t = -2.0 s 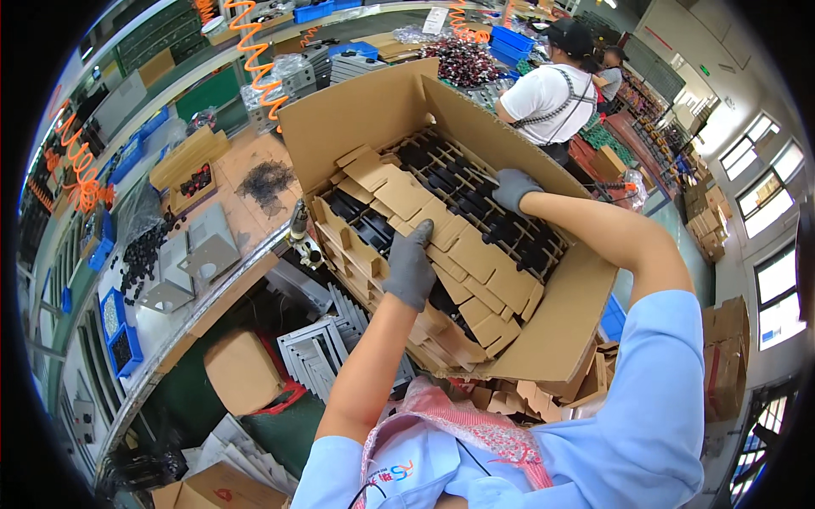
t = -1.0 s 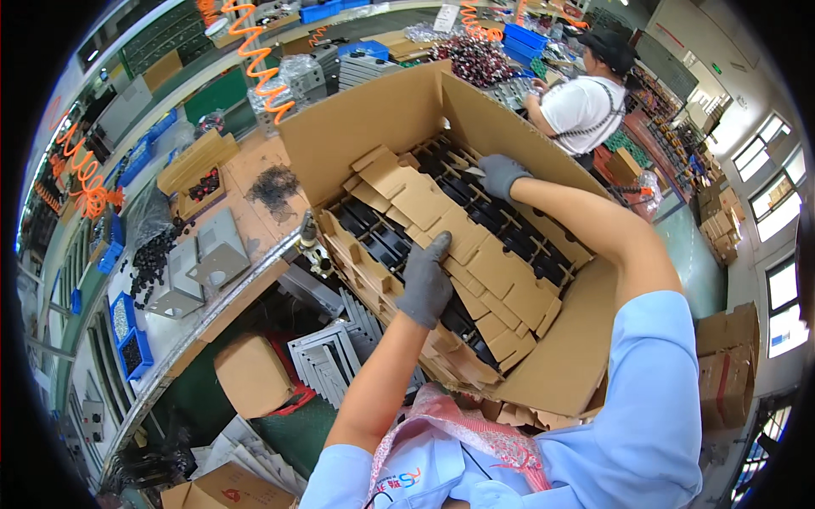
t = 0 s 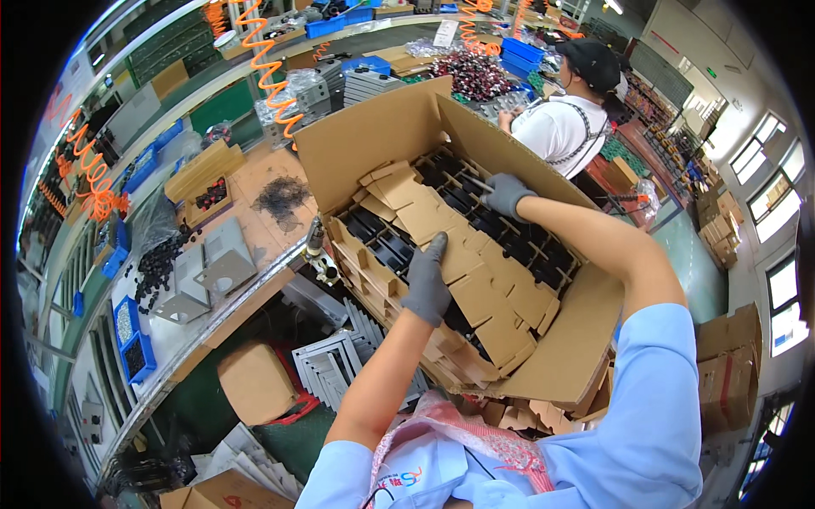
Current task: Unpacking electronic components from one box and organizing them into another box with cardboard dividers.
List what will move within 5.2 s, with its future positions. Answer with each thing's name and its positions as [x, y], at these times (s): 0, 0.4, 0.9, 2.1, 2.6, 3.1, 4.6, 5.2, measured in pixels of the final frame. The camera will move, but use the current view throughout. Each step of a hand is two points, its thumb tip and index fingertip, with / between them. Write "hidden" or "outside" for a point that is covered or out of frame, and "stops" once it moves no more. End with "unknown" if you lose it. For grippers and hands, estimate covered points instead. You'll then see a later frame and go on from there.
stack of slotted cardboard strips: [458, 261] [459, 259] [464, 264] [429, 282] [430, 279] [431, 279] [420, 289] [425, 290]
small metal blade tool: [479, 183] [482, 186] [529, 201] [476, 220] [476, 222] [465, 196] [449, 216] [505, 205]
slotted cardboard strip: hidden hidden hidden hidden hidden hidden [439, 218] [473, 195]
left hand: [443, 235]/[449, 230] [445, 234]/[446, 229] [446, 234]/[448, 228] [419, 268]/[415, 256] [419, 267]/[414, 256] [420, 267]/[416, 258] [410, 271]/[400, 262] [407, 274]/[404, 259]
right hand: [484, 198]/[489, 193] [490, 197]/[493, 189] [538, 214]/[537, 207] [487, 238]/[491, 230] [490, 235]/[492, 230] [476, 207]/[475, 198] [451, 229]/[460, 219] [497, 232]/[509, 223]

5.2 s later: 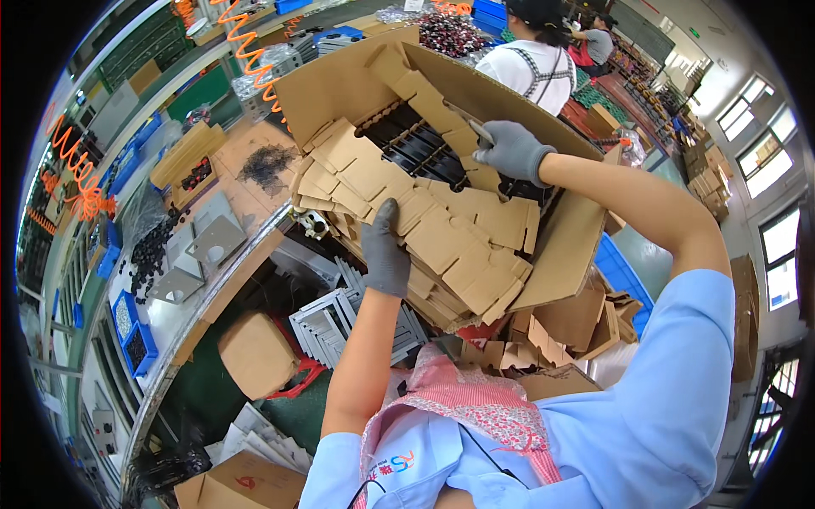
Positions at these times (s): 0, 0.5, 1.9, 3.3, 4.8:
stack of slotted cardboard strips: [410, 219] [353, 274] [410, 254] [382, 273] hidden
small metal blade tool: [480, 131] [540, 109] [423, 184] [417, 235] [584, 459]
slotted cardboard strip: [448, 125] [517, 127] hidden hidden hidden
slotted cardboard strip: hidden hidden [442, 215] [387, 254] hidden
left hand: [391, 203]/[388, 193] [303, 263]/[315, 240] [393, 246]/[389, 232] [347, 263]/[355, 241] [608, 437]/[612, 421]
right hand: [474, 156]/[486, 149] [527, 124]/[541, 111] [440, 195]/[449, 179] [403, 270]/[427, 247] [576, 466]/[573, 465]

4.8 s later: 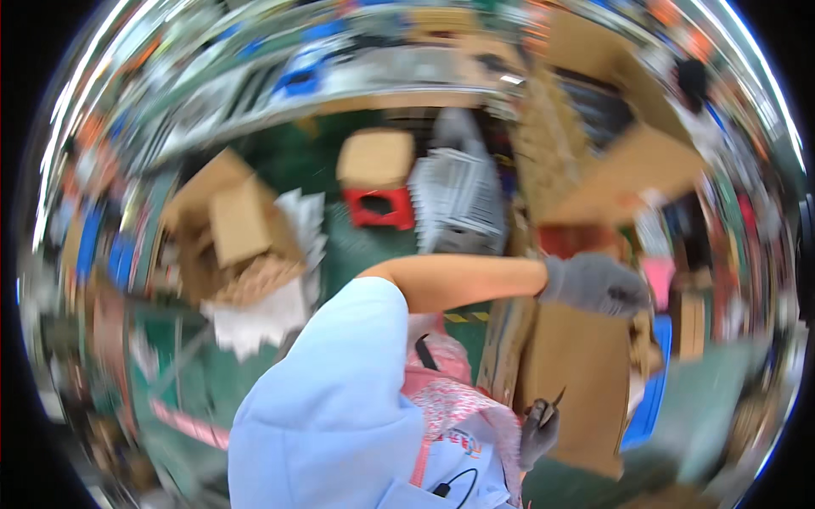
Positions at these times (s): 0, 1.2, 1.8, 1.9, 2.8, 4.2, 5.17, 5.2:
small metal blade tool: [553, 406] [236, 258] [272, 237] [275, 233] [270, 219] [253, 206] [236, 245] [235, 244]
interlocked cardboard divider grid: [255, 276] [255, 276] [262, 262] [265, 261] [265, 259] [257, 249] [240, 226] [240, 222]
left hand: [626, 315]/[635, 307] [232, 291]/[228, 292] [202, 279]/[197, 280] [207, 276]/[202, 276] [220, 263]/[218, 265] [220, 235]/[220, 243] [206, 233]/[210, 234] [207, 231]/[210, 232]
right hand: [542, 405]/[537, 406] [244, 243]/[247, 242] [269, 237]/[277, 227] [272, 236]/[281, 218] [263, 223]/[268, 220] [245, 212]/[252, 214] [242, 238]/[239, 232] [241, 236]/[236, 229]

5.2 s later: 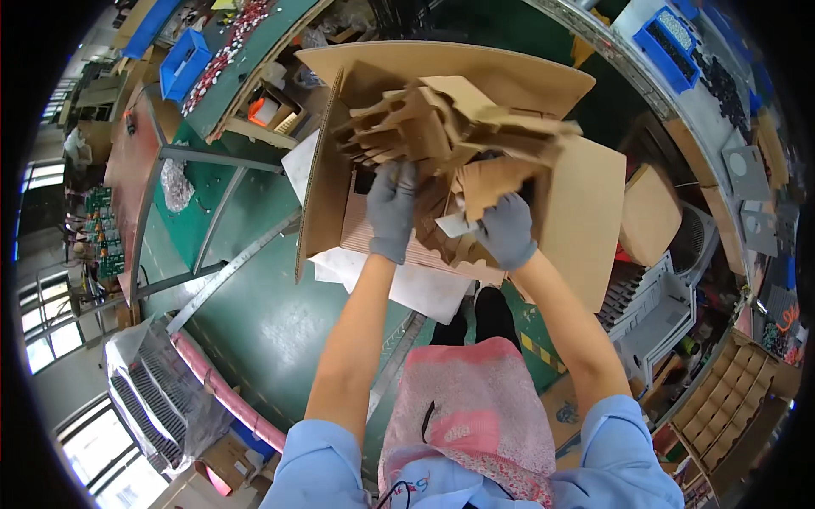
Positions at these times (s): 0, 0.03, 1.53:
interlocked cardboard divider grid: [446, 146] [451, 143] [341, 460]
left hand: [414, 171]/[412, 167] [424, 175]/[420, 168] [311, 316]/[343, 241]
right hand: [477, 224]/[476, 208] [479, 221]/[478, 203] [613, 448]/[605, 427]

